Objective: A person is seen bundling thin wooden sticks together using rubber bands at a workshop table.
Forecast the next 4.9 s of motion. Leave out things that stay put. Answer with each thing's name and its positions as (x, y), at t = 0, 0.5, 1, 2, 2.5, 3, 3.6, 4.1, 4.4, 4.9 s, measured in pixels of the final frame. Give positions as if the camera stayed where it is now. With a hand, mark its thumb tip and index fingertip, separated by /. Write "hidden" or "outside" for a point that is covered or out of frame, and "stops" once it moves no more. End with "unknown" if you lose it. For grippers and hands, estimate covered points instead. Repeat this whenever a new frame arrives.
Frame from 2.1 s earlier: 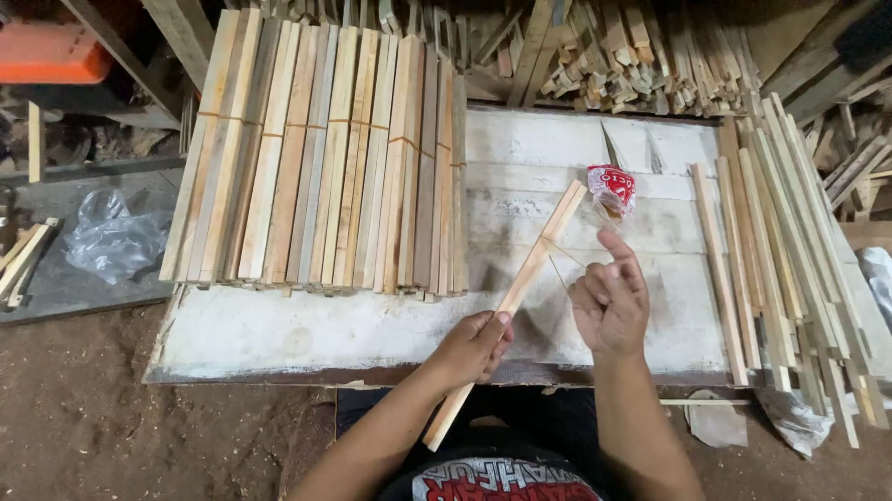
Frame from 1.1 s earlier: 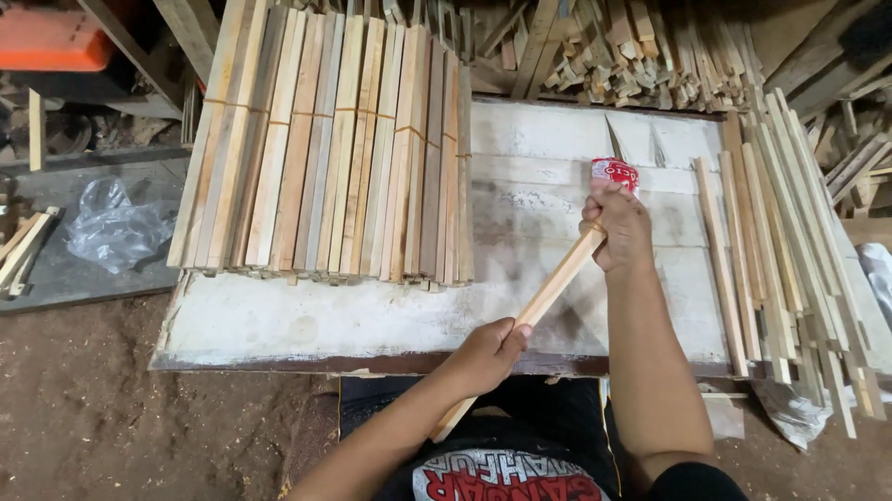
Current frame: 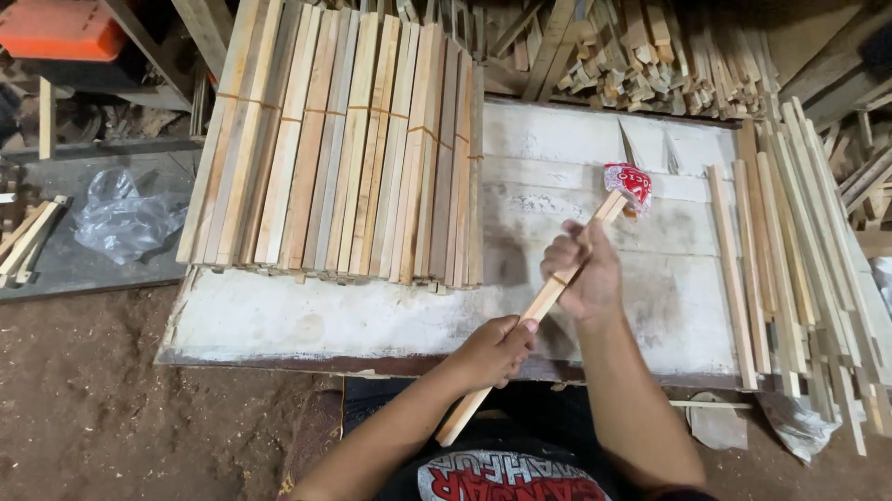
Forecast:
bundle of wooden sticks: (535, 315) (566, 288) (578, 276) (413, 141) (269, 121) (265, 125) (279, 130) stops
pair of wooden sticks: (733, 276) (733, 276) (733, 276) (733, 276) (733, 276) (733, 276) (733, 276) (733, 276) (738, 252) (713, 218)
rubber band: (559, 280) hidden hidden (414, 157) (270, 98) (268, 103) (281, 104) stops
left hand: (527, 321)/(531, 350) (529, 334)/(534, 360) (517, 343)/(524, 368) (381, 295)/(402, 328) (238, 264)/(239, 270) (238, 256)/(227, 272) (353, 285)/(345, 303) (600, 304)/(587, 307) (604, 295)/(593, 299) (607, 292)/(608, 279)
right hand: (595, 223)/(569, 229) (594, 225)/(582, 241) (618, 214)/(603, 225) (419, 130)/(431, 141) (272, 83)/(303, 70) (278, 93)/(298, 75) (413, 161)/(416, 151) (717, 299)/(735, 295) (744, 337)/(755, 344) (667, 318)/(668, 312)

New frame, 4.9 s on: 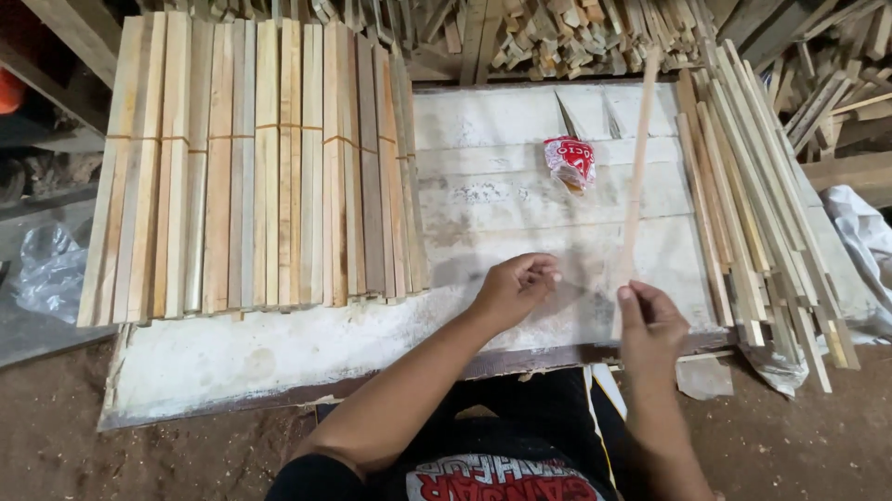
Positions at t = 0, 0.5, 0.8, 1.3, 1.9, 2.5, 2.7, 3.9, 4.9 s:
pair of wooden sticks: (636, 195) (505, 237) (505, 242) (501, 244) (494, 246) (486, 237) (494, 232) (484, 234) (481, 246)
left hand: (556, 279)/(558, 264) (516, 241)/(520, 244) (517, 244)/(517, 246) (512, 242)/(514, 243) (505, 234)/(505, 238) (503, 234)/(506, 233) (510, 236)/(516, 235) (496, 224)/(508, 223) (486, 221)/(502, 238)
right hand: (620, 295)/(620, 288) (735, 240)/(743, 232) (794, 244)/(793, 253) (789, 231)/(790, 242) (580, 304)/(577, 306) (525, 334)/(521, 325) (522, 328)/(511, 313) (506, 364)/(504, 318) (575, 186)/(576, 190)

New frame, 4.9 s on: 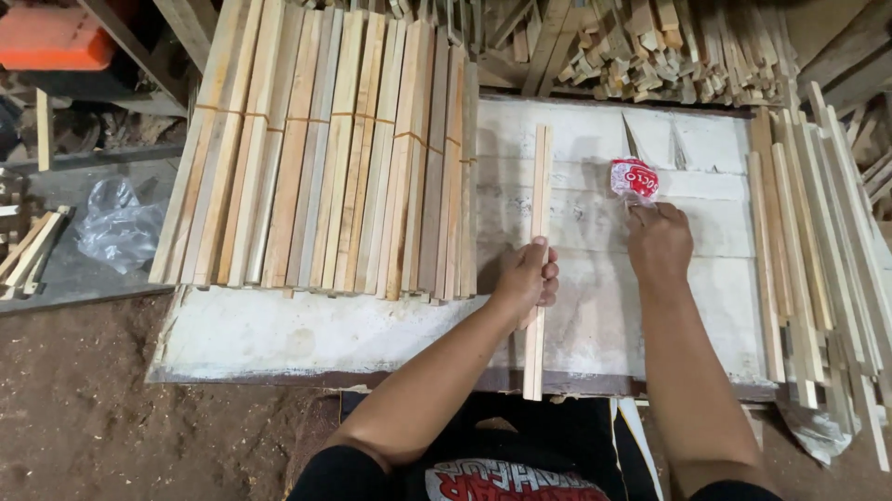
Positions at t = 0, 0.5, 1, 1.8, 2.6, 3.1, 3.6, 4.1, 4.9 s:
pair of wooden sticks: (538, 262) (541, 262) (543, 264) (544, 295) (535, 304) (532, 279) (541, 282) (537, 282) (541, 302)
rubber band: hidden (609, 243) (574, 266) (576, 293) (617, 188) (553, 243) (583, 197) (581, 181) (609, 209)
left hand: (542, 237)/(556, 256) (573, 250)/(561, 257) (575, 265)/(564, 263) (565, 283)/(563, 301) (550, 293)/(546, 314) (542, 259)/(548, 280) (550, 267)/(554, 289) (549, 269)/(552, 292) (560, 289)/(556, 311)
right hand: (634, 213)/(635, 217) (621, 246)/(617, 252) (591, 266)/(580, 276) (623, 274)/(590, 265) (607, 176)/(612, 175) (578, 248)/(571, 219) (614, 195)/(636, 160) (584, 143)/(646, 90) (607, 168)/(608, 168)

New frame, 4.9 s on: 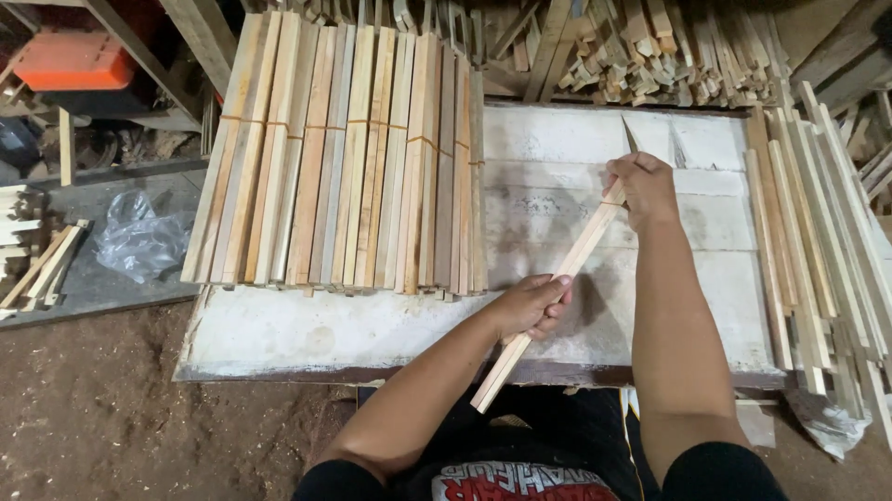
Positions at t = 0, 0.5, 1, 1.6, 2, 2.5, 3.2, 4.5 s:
pair of wooden sticks: (549, 294) (555, 288) (560, 290) (559, 290) (610, 261) (600, 258) (590, 256) (329, 160)
rubber band: (612, 203) hidden hidden hidden (634, 238) hidden hidden (329, 134)
left hand: (568, 279)/(565, 300) (565, 274)/(564, 296) (570, 279)/(568, 300) (571, 281)/(570, 303) (575, 300)/(574, 319) (576, 296)/(575, 315) (570, 292)/(569, 310) (319, 330)/(333, 330)
right hand: (609, 164)/(610, 164) (560, 212)/(561, 205) (617, 168)/(601, 175) (597, 196)/(582, 204) (678, 175)/(650, 180) (609, 213)/(598, 222) (596, 221)/(592, 214) (327, 117)/(347, 99)

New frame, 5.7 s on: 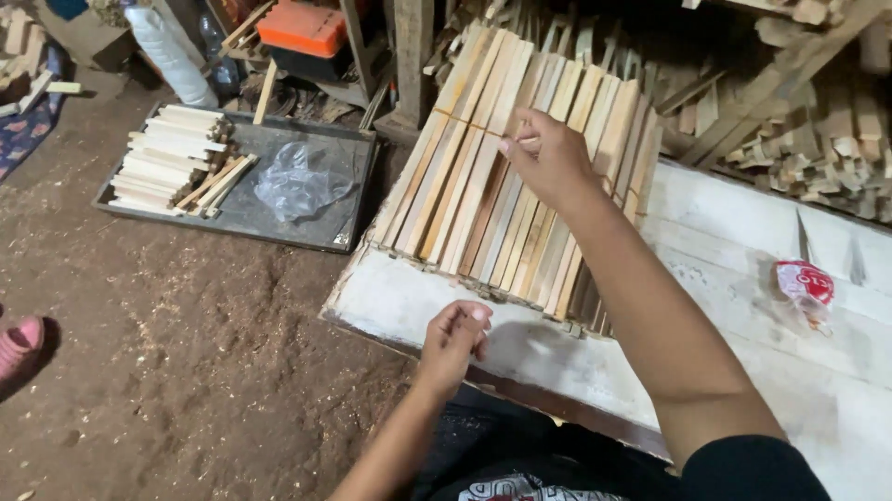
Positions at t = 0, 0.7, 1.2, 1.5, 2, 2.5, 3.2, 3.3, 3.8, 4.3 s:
pair of wooden sticks: outside outside outside outside (755, 341) (753, 347) (747, 341) (753, 338) (712, 324) (706, 324)
left hand: (481, 310)/(489, 315) (775, 409)/(776, 414) (771, 410)/(770, 414) (790, 418)/(785, 395) (754, 361)/(735, 346) (758, 362)/(748, 360) (750, 363)/(731, 348) (756, 365)/(738, 348) (722, 298)/(730, 303) (722, 298)/(731, 307)
right hand: (506, 147)/(519, 116) outside outside (827, 456)/(854, 445) outside outside (749, 425)/(755, 414) (740, 422)/(748, 408) (700, 442)/(695, 420) (680, 486)/(723, 424)

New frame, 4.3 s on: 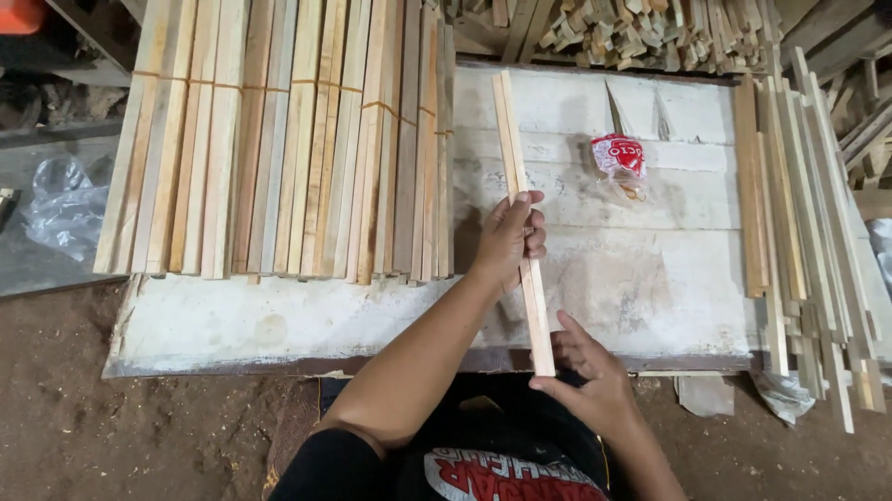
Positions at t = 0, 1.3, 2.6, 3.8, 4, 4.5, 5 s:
pair of wooden sticks: (523, 224) (524, 244) (544, 249) (547, 269) (550, 261) (541, 232) (551, 245)
rubber band: hidden hidden (584, 247) (623, 138) (604, 155) (567, 212) (586, 140)
left hand: (527, 193)/(541, 199) (536, 205)/(543, 221) (580, 253)/(569, 248) (574, 241)/(571, 266) (570, 231)/(568, 259) (549, 196)/(558, 230) (562, 211)/(568, 248)
right hand: (533, 385)/(562, 311) (642, 196)/(636, 190) (586, 246)/(581, 248) (617, 133)/(608, 130) (604, 134)/(616, 114) (640, 190)/(623, 177) (590, 77)/(607, 61)

